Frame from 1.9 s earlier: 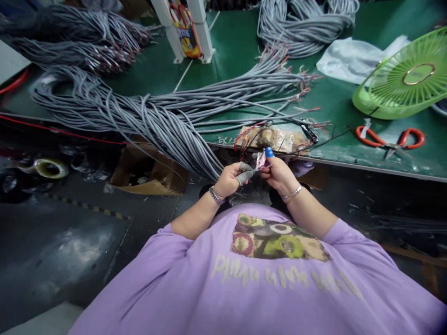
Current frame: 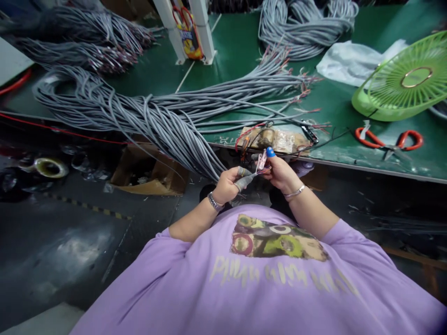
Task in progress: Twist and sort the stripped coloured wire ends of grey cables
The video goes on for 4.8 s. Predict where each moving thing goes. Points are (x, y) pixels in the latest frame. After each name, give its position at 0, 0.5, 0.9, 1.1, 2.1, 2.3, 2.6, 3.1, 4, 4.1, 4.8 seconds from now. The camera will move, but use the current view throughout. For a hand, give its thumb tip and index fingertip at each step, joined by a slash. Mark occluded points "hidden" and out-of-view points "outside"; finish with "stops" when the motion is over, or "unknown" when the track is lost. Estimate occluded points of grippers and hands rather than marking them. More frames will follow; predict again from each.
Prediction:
grey cable with stripped ends: (252, 176) (254, 179) (250, 197) (241, 196) (241, 196) hidden hidden hidden hidden hidden hidden
small bunch of grey cables: (243, 122) (243, 122) (243, 122) (243, 122) (270, 144) (280, 191) (230, 183) (250, 185) (247, 192) stops
thin black test lead: (281, 173) (290, 166) (298, 161) (311, 135) (308, 136) (311, 137) (310, 142) (287, 171) (272, 181) (274, 180) (274, 184)
left hand: (255, 179)/(251, 178) (257, 185)/(252, 184) (248, 191)/(249, 186) (234, 150)/(239, 141) (263, 150)/(258, 147) (273, 199)/(272, 195) (239, 187)/(242, 194) (258, 197)/(254, 195) (254, 199)/(252, 196) (253, 203)/(250, 200) (252, 200)/(254, 195)
right hand: (269, 144)/(263, 162) (274, 144)/(263, 162) (291, 158)/(284, 171) (315, 136)/(312, 146) (307, 141)/(308, 147) (308, 142)/(309, 143) (305, 149)/(302, 144) (269, 178)/(271, 178) (254, 191)/(259, 195) (259, 183)/(263, 188) (256, 193)/(262, 193)

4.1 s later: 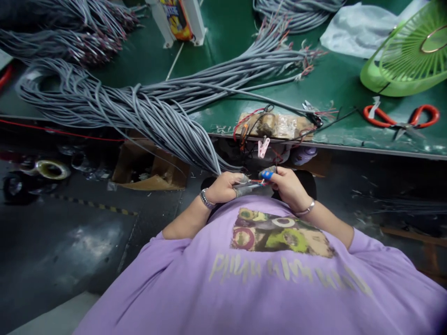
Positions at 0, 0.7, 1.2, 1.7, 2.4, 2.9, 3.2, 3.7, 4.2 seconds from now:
small bunch of grey cables: (249, 185) (250, 184) (228, 174) (225, 177) (247, 187) (245, 176) (249, 163) (253, 163) (252, 179)
thin black test lead: (275, 168) (276, 173) (288, 163) (280, 168) (268, 176) (281, 153) hidden hidden hidden
left hand: (254, 193)/(252, 190) (253, 190)/(256, 185) (233, 174)/(233, 178) (222, 178)/(225, 183) (254, 196)/(251, 193) (248, 176)/(248, 176) (252, 162)/(250, 163) (259, 162)/(254, 166) (257, 181)/(252, 181)
right hand: (260, 172)/(264, 178) (256, 183)/(263, 183) (275, 173)/(275, 172) (236, 181)/(231, 179) (254, 187)/(263, 191) (278, 142)/(276, 159) (269, 132)/(267, 153) (264, 129)/(261, 146) (276, 136)/(270, 157)

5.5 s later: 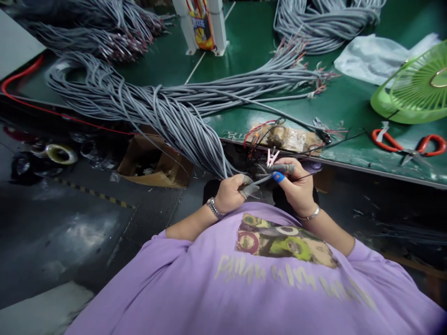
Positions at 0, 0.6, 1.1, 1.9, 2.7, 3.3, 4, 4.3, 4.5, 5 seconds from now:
small bunch of grey cables: (257, 182) (249, 179) (247, 191) (257, 195) (261, 171) (263, 176) (256, 194) (250, 193) stops
bunch of grey cables: (250, 100) (250, 100) (250, 100) (250, 100) (250, 100) (250, 100) (250, 100) (250, 100) (232, 104) (239, 107)
thin black test lead: (288, 166) (293, 165) (296, 165) (286, 179) hidden hidden (298, 165) (295, 167) (294, 169) (298, 176)
left hand: (258, 188)/(249, 186) (242, 182)/(237, 187) (250, 190)/(248, 193) (258, 201)/(255, 199) (266, 172)/(259, 171) (269, 181)/(261, 179) (255, 184)/(255, 178) (235, 135)/(236, 128) (232, 115)/(226, 104) (230, 119)/(230, 115)
right hand: (274, 173)/(272, 170) (261, 179)/(255, 179) (283, 175)/(279, 174) (269, 180)/(276, 188) (281, 141)/(273, 161) (287, 145)/(275, 165) (285, 163)/(284, 171) (285, 170)/(284, 174) (283, 172)/(282, 178) (280, 174)/(282, 182)

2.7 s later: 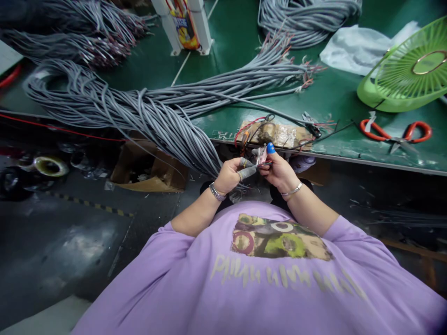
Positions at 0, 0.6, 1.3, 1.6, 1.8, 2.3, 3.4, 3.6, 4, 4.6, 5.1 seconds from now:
small bunch of grey cables: (252, 169) (255, 175) (250, 193) (244, 192) (244, 192) (244, 192) hidden hidden hidden hidden hidden
bunch of grey cables: (239, 98) (239, 98) (239, 98) (239, 98) (219, 103) (227, 106) (246, 181) (221, 176) (249, 181) (245, 186) (236, 178)
thin black test lead: hidden hidden (290, 161) (286, 163) (286, 165) (291, 172) (284, 173) (275, 180) (279, 177) (274, 176) (283, 175)
left hand: (258, 171)/(252, 169) (261, 179)/(254, 177) (248, 183)/(249, 177) (225, 135)/(226, 128) (221, 114)/(215, 104) (220, 119)/(219, 115) (249, 189)/(243, 187) (232, 183)/(233, 186) (250, 186)/(246, 180) (245, 194)/(243, 183) (242, 182)/(237, 182)
right hand: (270, 138)/(265, 158) (277, 141)/(268, 162) (277, 160)/(277, 168) (277, 166)/(277, 171) (275, 169)/(276, 175) (273, 171)/(275, 179) (266, 181)/(266, 183) (257, 186)/(257, 186) (254, 186)/(255, 181) (251, 186)/(254, 179) (259, 178)/(262, 179)

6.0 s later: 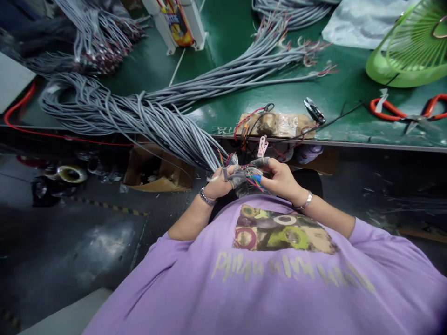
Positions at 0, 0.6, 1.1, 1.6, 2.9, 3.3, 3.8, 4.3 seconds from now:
bunch of grey cables: (240, 174) (236, 173) (238, 171) (242, 174) (231, 175) (235, 176) (242, 175) (242, 164)
thin black test lead: (272, 161) (272, 172) (295, 173) hidden hidden (274, 165) (268, 169) (286, 149)
left hand: (246, 178)/(244, 179) (243, 173)/(234, 176) (244, 173)/(237, 178) (246, 177)/(238, 180) (235, 184)/(228, 186) (237, 189)/(231, 191) (249, 184)/(245, 185) (247, 168)/(244, 170)
right hand: (252, 177)/(252, 167) (253, 181)/(255, 174) (273, 186)/(273, 183) (258, 179)/(261, 180) (260, 183)/(248, 178) (258, 171)/(261, 173) (246, 179)/(256, 183) (273, 141)/(277, 158)

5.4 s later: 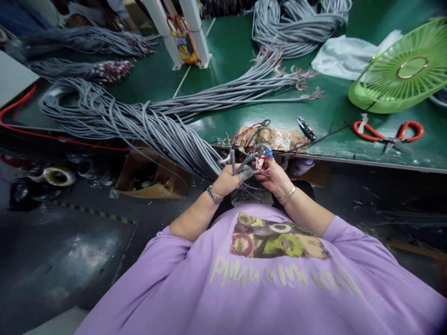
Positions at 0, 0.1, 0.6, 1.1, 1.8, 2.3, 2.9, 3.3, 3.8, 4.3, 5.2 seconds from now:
bunch of grey cables: (245, 168) (245, 169) (236, 177) (242, 170) (242, 173) (246, 184) (244, 186) (250, 189) (244, 187) (238, 179) (232, 180)
thin black test lead: hidden hidden (283, 161) hidden hidden (283, 176) (285, 177) (280, 176) (274, 177) (285, 174) (288, 165)
left hand: (257, 172)/(248, 177) (256, 173)/(247, 179) (245, 184)/(240, 188) (253, 171)/(245, 177) (252, 177)/(245, 182) unknown
right hand: (266, 143)/(260, 161) (269, 144)/(261, 163) (272, 150)/(261, 167) (266, 142)/(258, 160) (270, 145)/(259, 163) (263, 183)/(264, 180) (260, 182)/(265, 178) (255, 186)/(260, 183) (257, 190)/(262, 192) (266, 171)/(266, 179) (271, 165)/(275, 174)

